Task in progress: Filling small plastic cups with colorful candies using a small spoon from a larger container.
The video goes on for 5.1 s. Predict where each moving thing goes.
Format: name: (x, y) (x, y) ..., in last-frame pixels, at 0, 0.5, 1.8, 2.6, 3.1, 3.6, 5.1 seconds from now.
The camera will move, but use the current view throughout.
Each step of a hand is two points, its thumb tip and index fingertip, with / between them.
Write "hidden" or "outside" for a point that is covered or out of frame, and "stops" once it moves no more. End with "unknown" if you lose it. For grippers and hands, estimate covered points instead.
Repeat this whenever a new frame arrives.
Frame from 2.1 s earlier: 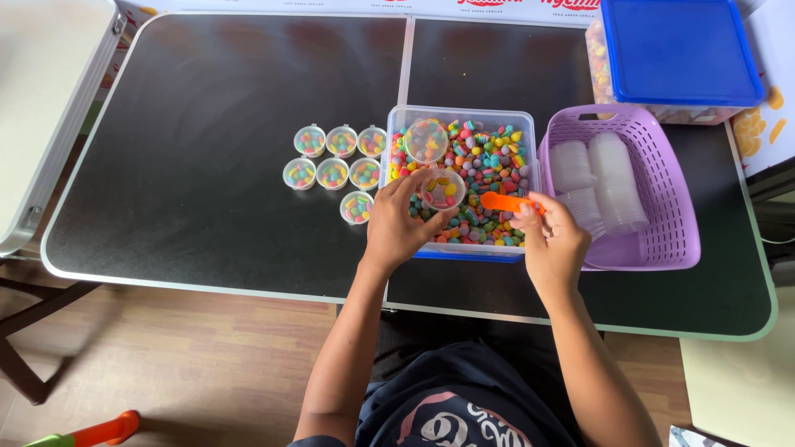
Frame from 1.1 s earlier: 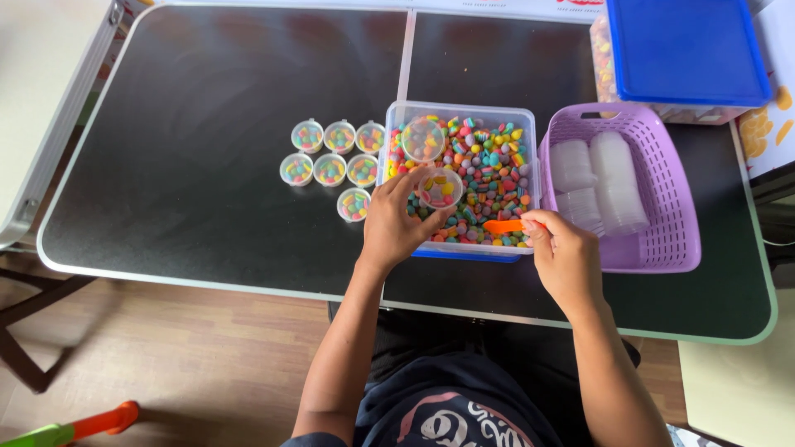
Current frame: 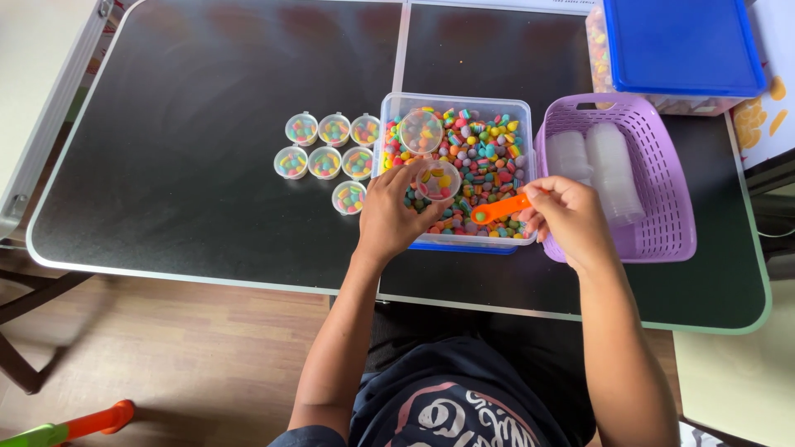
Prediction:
small orange spoon: (502, 209) (478, 175) (477, 176) (507, 218) (497, 217) (504, 213) (497, 216)
right hand: (530, 190)/(525, 189) (509, 162)/(505, 160) (508, 177)/(503, 170) (520, 213)/(518, 209) (502, 213)/(497, 211) (523, 203)/(516, 199) (517, 199)/(512, 197)

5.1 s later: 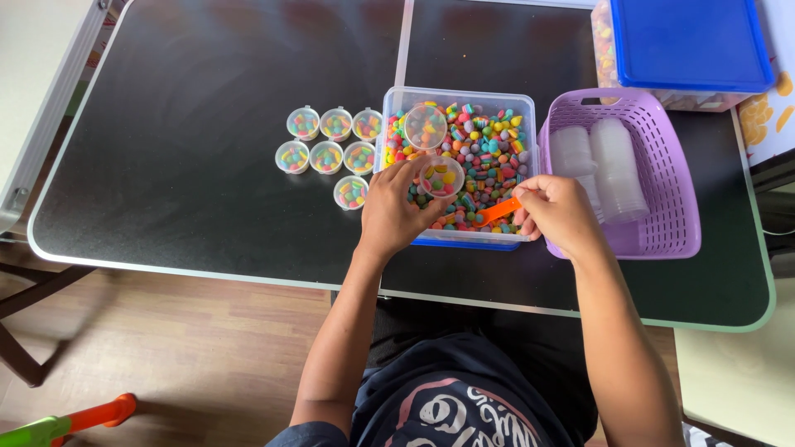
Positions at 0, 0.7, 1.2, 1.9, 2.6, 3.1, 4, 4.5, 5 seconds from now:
small orange spoon: (499, 211) (507, 174) (475, 164) (510, 210) (506, 218) stops
small clear lidded plastic cup: (441, 178) (441, 178) (441, 178) (441, 179) (461, 194) (491, 221) (476, 206) (476, 204) (475, 213)
left hand: (447, 201)/(430, 159) (448, 199)/(430, 159) (448, 202)/(429, 160) (447, 203)/(428, 161) (467, 225)/(453, 176) (483, 248)/(493, 196) (480, 235)/(472, 187) (480, 235)/(470, 173) (476, 229)/(474, 191)
right hand: (520, 194)/(515, 192) (544, 160)/(535, 159) (499, 170)/(490, 160) (527, 212)/(534, 209) (522, 219)/(531, 231) (547, 187)/(526, 141) (454, 221)/(470, 205) (462, 213)/(470, 202) (468, 214)/(473, 203)

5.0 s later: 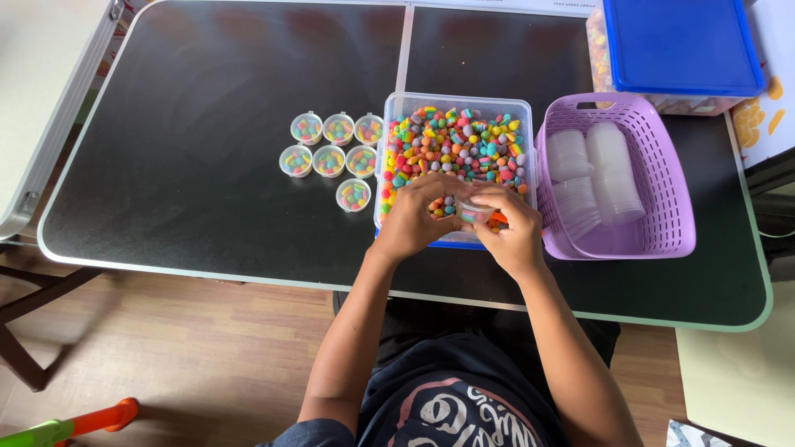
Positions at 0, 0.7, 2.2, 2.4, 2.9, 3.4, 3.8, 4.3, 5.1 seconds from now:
left hand: (474, 226)/(472, 189) (469, 224)/(471, 198) (470, 223)/(481, 201) (478, 236)/(480, 206) (475, 229)/(475, 205) (467, 219)/(466, 202) (469, 222)/(470, 203) (466, 222)/(468, 198) (466, 222)/(466, 183)

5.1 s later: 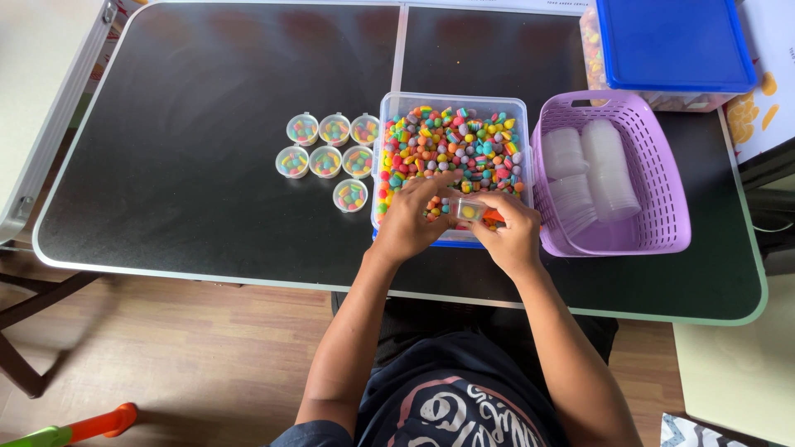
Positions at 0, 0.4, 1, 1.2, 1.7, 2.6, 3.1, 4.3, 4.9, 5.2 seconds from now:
small clear lidded plastic cup: (468, 210) (469, 211) (468, 211) (468, 212) (469, 214) (464, 201) (458, 201) (313, 197) stops
left hand: (463, 220)/(462, 182) (464, 221)/(463, 188) (466, 224)/(464, 196) (465, 222)/(464, 196) (463, 220)/(465, 198) (469, 217)/(461, 198) (477, 222)/(467, 185) (333, 207)/(302, 174) (334, 206)/(307, 173) (325, 215)/(304, 175)
right hand: (463, 214)/(471, 199) (461, 213)/(471, 200) (462, 217)/(472, 202) (465, 217)/(472, 203) (464, 218)/(470, 203) (468, 200)/(468, 188) (453, 209)/(471, 189) (455, 208)/(459, 189) stops

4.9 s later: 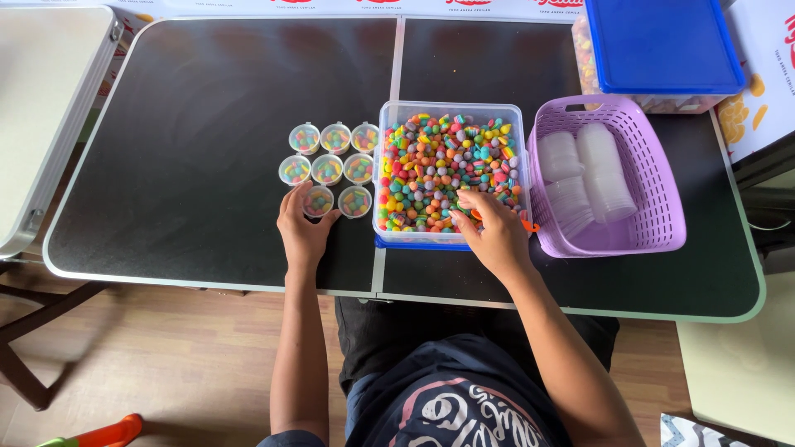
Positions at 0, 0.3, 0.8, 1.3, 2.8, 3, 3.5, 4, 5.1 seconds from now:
small orange spoon: (517, 222) (517, 222) (517, 222) (517, 222) (517, 222) (517, 222) (517, 222) (517, 222) (500, 214)
small clear lidded plastic cup: hidden hidden hidden hidden (613, 206) (613, 206) (602, 183) (449, 189) (425, 169)
left hand: (337, 213)/(310, 181) (328, 223)/(307, 184) (366, 207)/(353, 185) (371, 204)/(361, 188) (438, 184)/(429, 164) (437, 186)/(429, 164) (445, 188)/(436, 165) (463, 216)/(459, 173) (441, 192)/(423, 141)
right hand: (456, 213)/(458, 194) (456, 214)/(458, 194) (454, 214)/(457, 196) (454, 214)/(457, 199) (632, 207)/(640, 212) (647, 206)/(647, 213) (628, 180)/(623, 167) (462, 195)/(461, 181) (513, 225)/(513, 207)

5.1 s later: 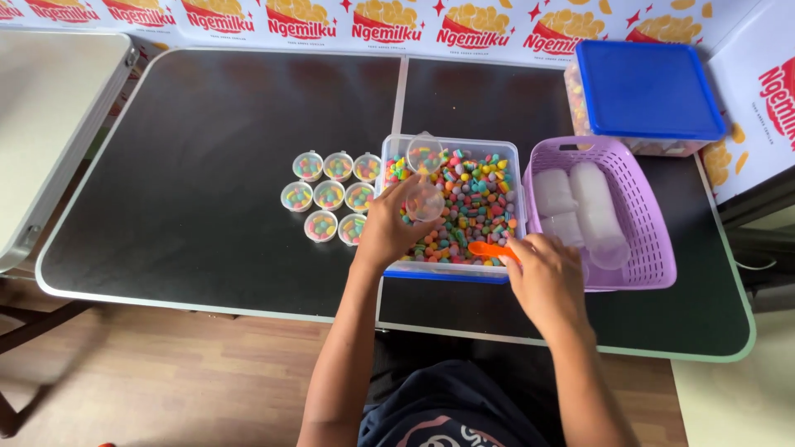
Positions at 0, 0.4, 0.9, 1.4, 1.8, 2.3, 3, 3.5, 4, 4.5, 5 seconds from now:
small orange spoon: (497, 251) (492, 252) (513, 221) (522, 210) (507, 203) (476, 170) (470, 171) (471, 175) (466, 180) (470, 181) (483, 181)
right hand: (508, 259)/(508, 242) (509, 257)/(514, 255) (524, 222)/(527, 220) (531, 210)/(533, 207) (520, 203)/(522, 201) (481, 167)/(484, 165) (479, 158)/(478, 158) (481, 163)/(480, 166) (474, 168)/(474, 170) (485, 168)/(485, 168) (509, 173)/(509, 171)

